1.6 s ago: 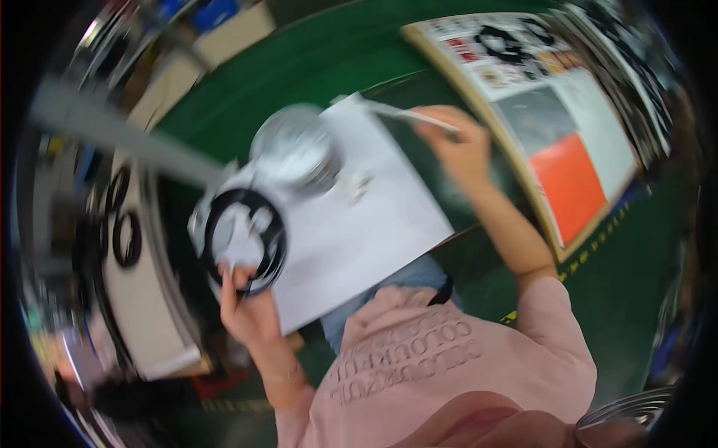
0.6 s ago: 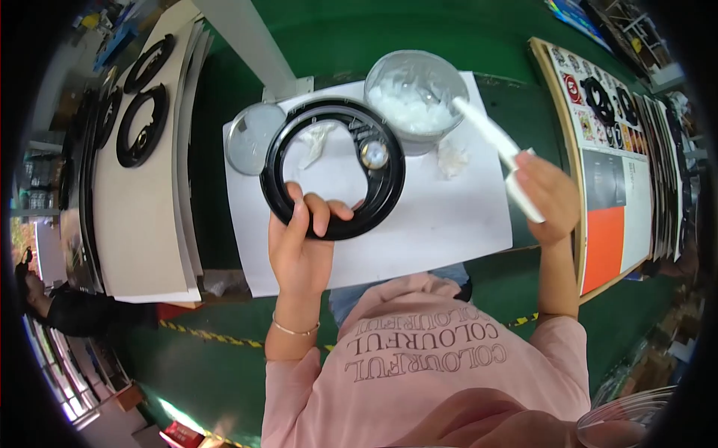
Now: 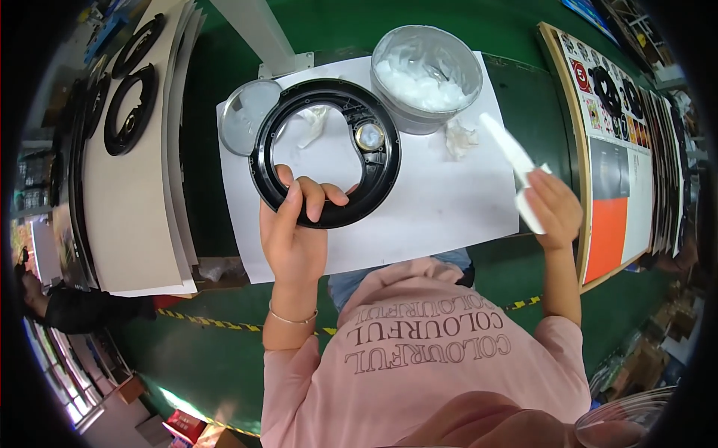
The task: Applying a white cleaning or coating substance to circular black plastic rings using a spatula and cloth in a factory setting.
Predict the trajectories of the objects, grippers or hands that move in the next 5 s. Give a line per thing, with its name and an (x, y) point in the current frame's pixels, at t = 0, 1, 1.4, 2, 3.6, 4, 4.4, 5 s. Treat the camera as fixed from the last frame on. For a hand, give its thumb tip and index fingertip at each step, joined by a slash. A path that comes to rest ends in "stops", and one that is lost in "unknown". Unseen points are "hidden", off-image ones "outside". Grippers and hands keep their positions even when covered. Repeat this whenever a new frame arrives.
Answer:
black plastic ring: (325, 153) (342, 166) (348, 163) (346, 157) (334, 149) (325, 151) (324, 158) (311, 168)
white plastic spatula: (519, 168) (505, 174) (497, 180) (502, 175) (531, 130) (493, 156) (509, 158) (499, 97)
left hand: (287, 188)/(292, 176) (345, 216)/(328, 210) (350, 215)/(333, 209) (345, 207)/(331, 201) (309, 184)/(305, 176) (299, 187)/(295, 179) (301, 195)/(295, 187) (294, 205)/(286, 197)
right hand: (531, 197)/(530, 186) (535, 185)/(539, 167) (531, 200)/(534, 185) (535, 193)/(536, 177) (546, 162)/(539, 145) (516, 170)/(504, 157) (520, 182)/(522, 166) (539, 137)/(519, 109)

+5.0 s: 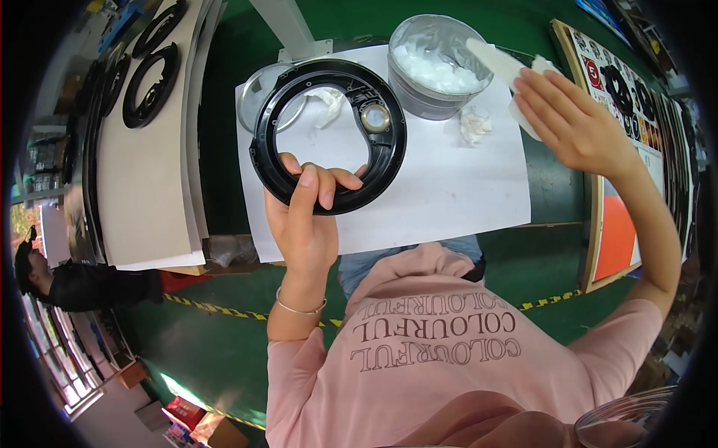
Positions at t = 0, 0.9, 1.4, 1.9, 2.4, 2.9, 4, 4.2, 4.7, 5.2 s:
black plastic ring: (329, 137) (343, 138) (351, 140) (359, 142) (328, 142) (352, 133) (365, 137) (361, 137) (357, 135) (351, 136)
white plastic spatula: (512, 81) (573, 153) (502, 160) (506, 157) (516, 93) (559, 126) (488, 169) (479, 174) (487, 170) (490, 163)
left hand: (310, 172)/(302, 164) (339, 177)/(326, 171) (345, 181)/(332, 175) (360, 187)/(345, 185) (321, 178)/(310, 180) (338, 170)/(327, 168) (367, 182)/(351, 173) (363, 180)/(349, 173) (341, 168)/(333, 165) (344, 173)/(332, 167)
right hand: (551, 121)/(531, 93) (602, 190)/(598, 160) (549, 186)/(533, 166) (538, 172)/(533, 154) (537, 125)/(530, 111) (592, 138)/(587, 120) (523, 199)/(516, 175) (509, 210)/(509, 180) (516, 206)/(516, 177) (532, 190)/(520, 169)

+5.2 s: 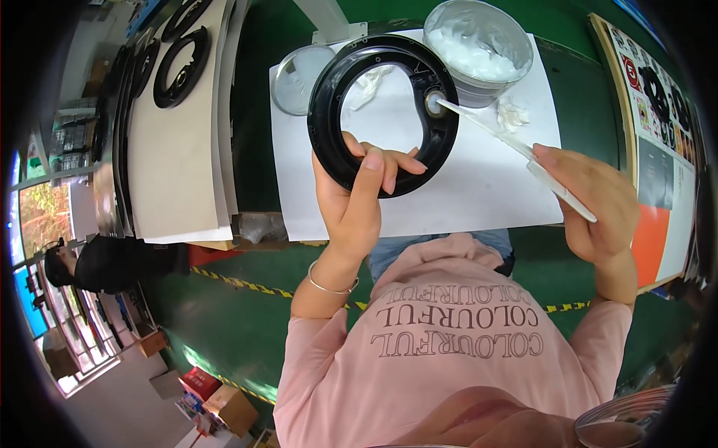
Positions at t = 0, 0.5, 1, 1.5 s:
black plastic ring: (383, 116) (364, 111) (336, 128) (335, 125)
white plastic spatula: (524, 153) (512, 115) (460, 153) (449, 148)
left hand: (374, 154)/(363, 147) (351, 147)/(341, 145) (305, 155)/(303, 146) (306, 153)/(303, 141)
right hand: (565, 186)/(554, 162) (550, 126)/(537, 108) (496, 185)/(492, 163) (484, 185)/(477, 168)

